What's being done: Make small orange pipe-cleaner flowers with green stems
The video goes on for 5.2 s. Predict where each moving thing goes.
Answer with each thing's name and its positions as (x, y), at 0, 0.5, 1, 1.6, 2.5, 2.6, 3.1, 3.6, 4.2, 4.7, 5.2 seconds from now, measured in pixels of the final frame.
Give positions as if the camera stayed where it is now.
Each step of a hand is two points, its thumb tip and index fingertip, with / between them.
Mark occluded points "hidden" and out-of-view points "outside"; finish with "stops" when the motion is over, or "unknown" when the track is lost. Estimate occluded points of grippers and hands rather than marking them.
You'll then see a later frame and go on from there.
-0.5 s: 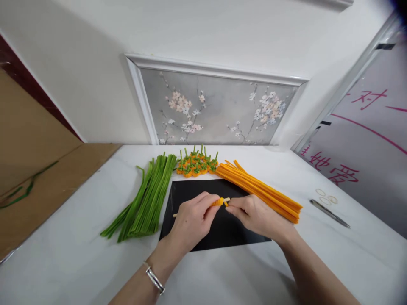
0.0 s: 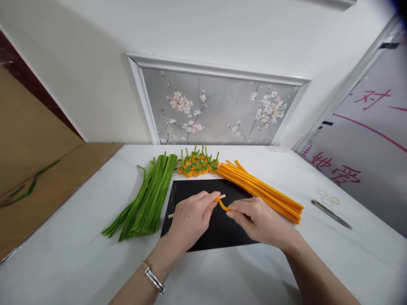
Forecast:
orange pipe cleaner: (221, 204) (226, 208) (228, 209) (223, 204) (226, 210) (228, 211) (227, 208) (224, 203) (220, 209) (223, 210) (218, 204)
thin wooden stick: (197, 206) (202, 210) (205, 211) (196, 205) (200, 209) (202, 211) (203, 211) (203, 211) (200, 214) (200, 212) (203, 210)
left hand: (213, 202)/(222, 194) (222, 210)/(223, 211) (227, 213)/(225, 217) (216, 201)/(222, 197) (225, 212)/(223, 211) (226, 214)/(223, 215) (226, 211)/(223, 215) (223, 207)/(228, 206) (218, 212)/(224, 212) (222, 210)/(223, 219) (216, 205)/(224, 208)
right hand: (230, 212)/(236, 223) (232, 200)/(230, 205) (232, 198)/(240, 210) (231, 217)/(243, 227) (233, 200)/(232, 206) (232, 198)/(233, 205) (234, 198)/(247, 211) (232, 199)/(230, 204) (227, 203)/(230, 214) (227, 205)/(231, 218) (225, 208)/(221, 206)

